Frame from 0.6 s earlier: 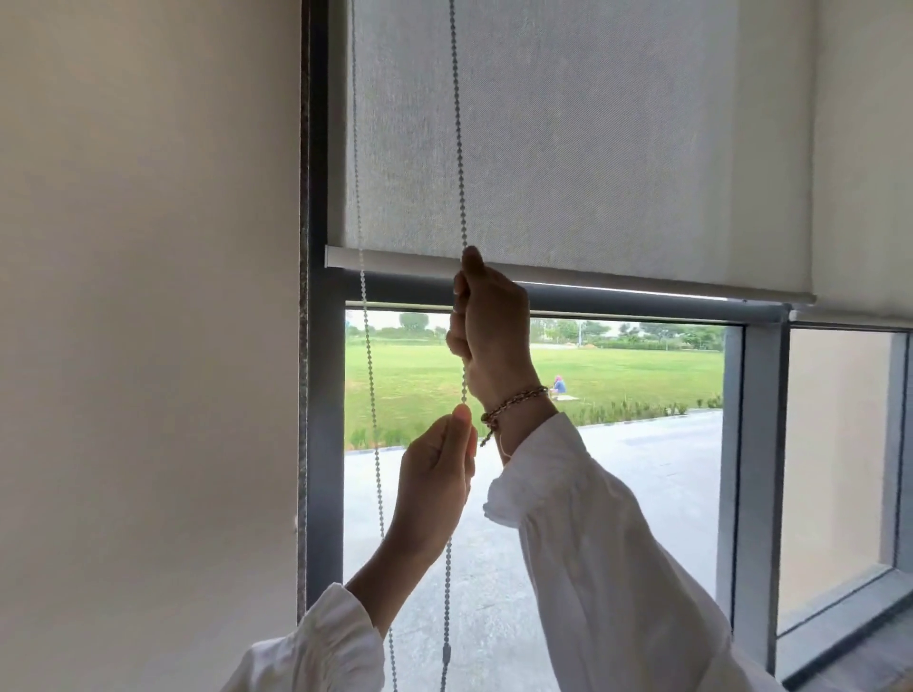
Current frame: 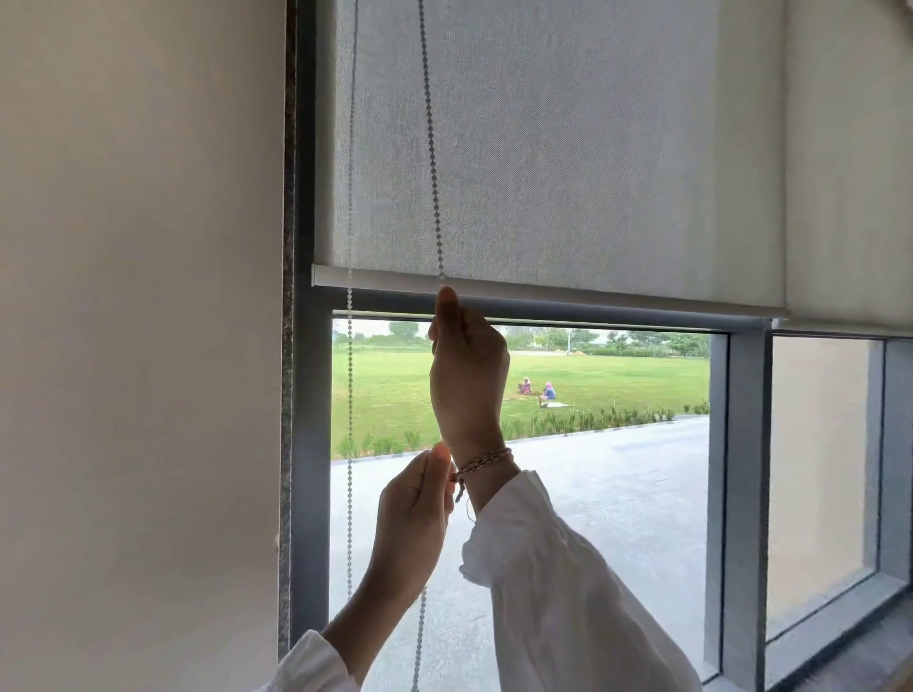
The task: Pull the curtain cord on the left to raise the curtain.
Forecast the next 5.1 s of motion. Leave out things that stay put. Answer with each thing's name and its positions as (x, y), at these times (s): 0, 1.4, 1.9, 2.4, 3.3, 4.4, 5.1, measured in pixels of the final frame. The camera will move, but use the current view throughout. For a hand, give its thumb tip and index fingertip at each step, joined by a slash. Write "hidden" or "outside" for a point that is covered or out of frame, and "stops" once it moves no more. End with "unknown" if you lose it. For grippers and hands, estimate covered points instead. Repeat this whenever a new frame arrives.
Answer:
beaded blind cord loop: (448, 342) (472, 351) (478, 340) (477, 344) (419, 376) (393, 364) (438, 362)
grey roller blind: (553, 150) (561, 157) (567, 141) (580, 130) (616, 136) (593, 145) (593, 145)
left hand: (437, 451)/(453, 502) (437, 475)/(458, 528) (435, 477)/(453, 534) (434, 505)/(456, 565) (431, 543)/(443, 602) (311, 526)/(326, 502) (391, 404)/(425, 387)
right hand: (447, 293)/(436, 344) (480, 329)/(460, 387) (488, 318)/(467, 377) (484, 336)/(470, 398) (454, 349)/(418, 349) (397, 381)/(374, 420) (441, 389)/(415, 425)

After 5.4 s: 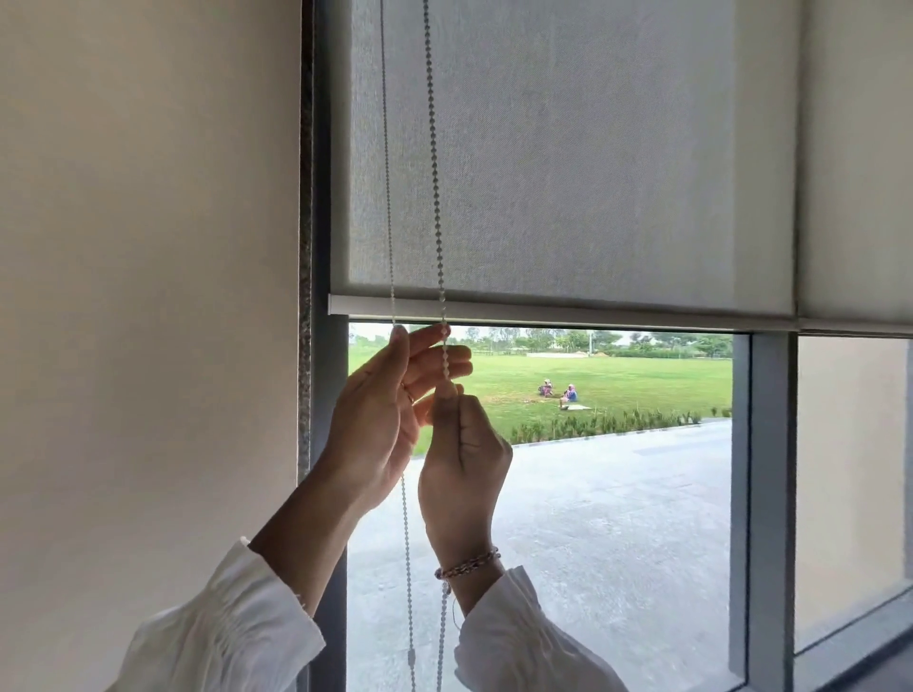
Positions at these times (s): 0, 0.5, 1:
beaded blind cord loop: (445, 364) (430, 348) (420, 347)
left hand: (410, 335)/(454, 336) (435, 357)/(457, 360) (426, 366)/(446, 372)
right hand: (449, 392)/(432, 430) (438, 398)/(417, 420) (427, 403)/(408, 431)

